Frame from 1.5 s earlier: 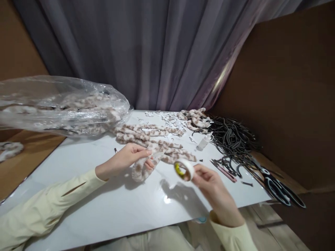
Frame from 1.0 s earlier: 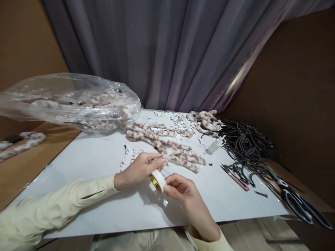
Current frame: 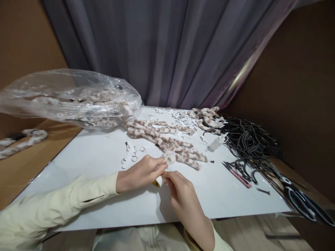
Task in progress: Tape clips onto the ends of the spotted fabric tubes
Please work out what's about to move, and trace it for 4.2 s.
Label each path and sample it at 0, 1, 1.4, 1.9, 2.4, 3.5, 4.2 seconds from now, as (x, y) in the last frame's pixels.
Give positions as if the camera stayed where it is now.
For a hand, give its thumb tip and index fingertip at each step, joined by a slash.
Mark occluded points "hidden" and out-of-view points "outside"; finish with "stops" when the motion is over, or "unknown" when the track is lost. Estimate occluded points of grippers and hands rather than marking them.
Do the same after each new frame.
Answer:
white tape roll with yellow core: (158, 182) (159, 178) (159, 185) (155, 175) (154, 173) (154, 180) (151, 185)
left hand: (165, 166)/(157, 175) (168, 158)/(158, 169) (169, 160)/(162, 171) (166, 150)/(158, 161) (166, 152)/(161, 163) (166, 163)/(160, 171) (170, 175)/(167, 189)
right hand: (170, 179)/(162, 182) (164, 181)/(161, 181) (163, 178)/(160, 189) (163, 182)/(153, 174) (161, 183)/(163, 170) (169, 174)/(167, 178) (171, 184)/(163, 187)

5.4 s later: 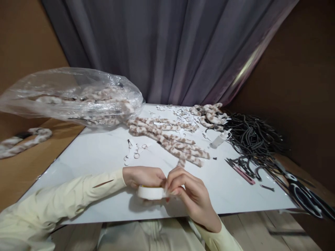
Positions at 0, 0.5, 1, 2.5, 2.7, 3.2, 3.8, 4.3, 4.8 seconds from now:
white tape roll with yellow core: (152, 192) (156, 188) (190, 205) (173, 205) (171, 197) (159, 187) (157, 179) (171, 183) (165, 189)
spotted furry fabric tube: (147, 201) (140, 188) (142, 183) (143, 184) (143, 184) (147, 186) (146, 183) (147, 180) (149, 182)
left hand: (170, 192)/(168, 200) (172, 174)/(162, 185) (165, 158)/(164, 170) (170, 161)/(164, 161) (171, 158)/(164, 158) (172, 163)/(166, 160) (168, 151)/(163, 155) (169, 152)/(166, 155) (171, 159)/(169, 164)
right hand: (175, 188)/(170, 196) (191, 182)/(184, 186) (178, 179)/(176, 179) (175, 179)/(175, 150) (176, 177)/(181, 144) (169, 169)/(163, 171) (176, 165)/(172, 171) (184, 166)/(178, 171) (178, 163)/(170, 164)

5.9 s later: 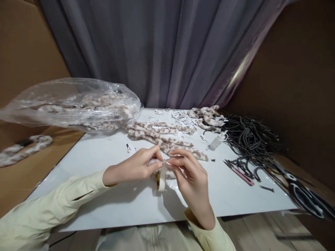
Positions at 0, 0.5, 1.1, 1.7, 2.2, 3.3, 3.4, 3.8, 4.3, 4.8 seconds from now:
spotted furry fabric tube: (149, 179) (145, 179) (146, 181) (147, 181) (145, 179) (145, 179) (145, 179) (146, 180) (147, 181) (156, 169)
left hand: (164, 163)/(161, 164) (166, 160)/(163, 163) (165, 162)/(163, 164) (164, 162)/(163, 166) (168, 159)/(162, 161) (167, 162)/(162, 164) (167, 163)/(163, 165) (165, 165)/(162, 165) (163, 164)/(161, 166) (164, 167)/(158, 172)
right hand: (174, 163)/(169, 167) (173, 163)/(167, 159) (171, 164)/(165, 166) (171, 162)/(171, 159) (173, 161)/(175, 166) (168, 161)/(167, 162) (167, 161)/(166, 162) (167, 160)/(165, 161) (168, 158)/(167, 160) (170, 159)/(171, 156)

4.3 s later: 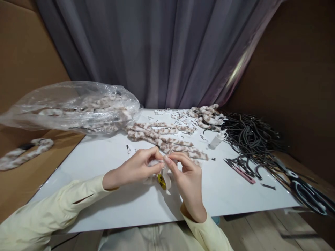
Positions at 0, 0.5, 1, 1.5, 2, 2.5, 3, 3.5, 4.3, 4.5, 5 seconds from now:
white tape roll with yellow core: (163, 181) (163, 183) (164, 181) (162, 182) (164, 184) (163, 186) (169, 204) (168, 176) (166, 157) (164, 155) (165, 154)
spotted furry fabric tube: (147, 181) (155, 170) (151, 180) (170, 177) (172, 178) (151, 182) (147, 185) (148, 186) (151, 181) stops
left hand: (162, 164)/(160, 166) (163, 167)/(157, 172) (165, 164)/(159, 168) (163, 166)/(162, 172) (163, 172)/(166, 174) (165, 168)/(164, 171) (168, 172)/(164, 173) (168, 171)/(163, 172) (166, 162)/(161, 164) (164, 160)/(161, 162) (164, 160)/(159, 162)
right hand: (167, 158)/(166, 160) (169, 159)/(170, 155) (175, 164)/(165, 161) (178, 169)/(164, 164) (176, 172)/(169, 173) (178, 163)/(170, 157) (175, 186)/(168, 183) (161, 173)/(156, 172) (164, 157)/(160, 158) (165, 155)/(159, 156) (165, 152)/(161, 155)

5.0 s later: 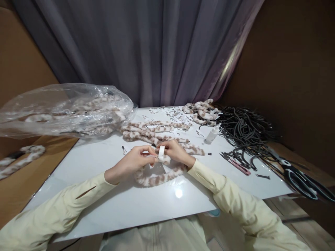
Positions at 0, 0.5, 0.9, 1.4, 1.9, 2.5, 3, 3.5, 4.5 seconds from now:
white tape roll with yellow core: (161, 153) (161, 151) (161, 148) (166, 147) (167, 148) (167, 155) (168, 152) (171, 151) (165, 181)
spotted furry fabric tube: (147, 181) (147, 182) (148, 183) (151, 180) (153, 178) (153, 177) (155, 177) (159, 175) (162, 160)
left hand: (159, 159)/(154, 161) (160, 161)/(157, 163) (160, 166)/(157, 169) (158, 164)/(160, 166) (155, 163)/(160, 166) (153, 164)/(155, 167) (155, 166)/(159, 170) (157, 168)/(162, 171) (157, 163)/(158, 167)
right hand: (161, 150)/(157, 154) (160, 147)/(156, 150) (158, 143)/(154, 143) (160, 138)/(159, 146) (160, 141)/(157, 148) (160, 148)/(156, 148) (161, 146)/(158, 149) (167, 148)/(164, 152) (167, 178)/(167, 166)

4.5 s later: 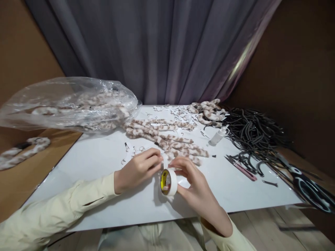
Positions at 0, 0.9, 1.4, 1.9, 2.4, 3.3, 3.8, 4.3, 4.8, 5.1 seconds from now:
white tape roll with yellow core: (168, 182) (180, 196) (180, 196) (192, 168) (164, 154) (164, 154) (164, 154) (164, 154) (164, 154) hidden
spotted furry fabric tube: (165, 160) (160, 173) (163, 173) (165, 169) (146, 173) (146, 178) (147, 178) (146, 179) (147, 181) (153, 180)
left hand: (161, 163)/(161, 167) (163, 180)/(166, 177) (164, 175)/(162, 178) (160, 168)/(158, 174) (161, 160)/(157, 162) (163, 151)/(162, 156) (168, 153)/(162, 158) (163, 152)/(160, 159) (166, 155)/(161, 159) (164, 158)/(165, 158)
right hand: (170, 179)/(171, 167) (170, 166)/(169, 171) (170, 165)/(170, 173) (190, 157)/(187, 156) (171, 146)/(170, 141) (164, 158)/(161, 156) (164, 158)/(161, 158) (165, 159)/(162, 154) (164, 159)/(163, 162) (164, 160)/(164, 163)

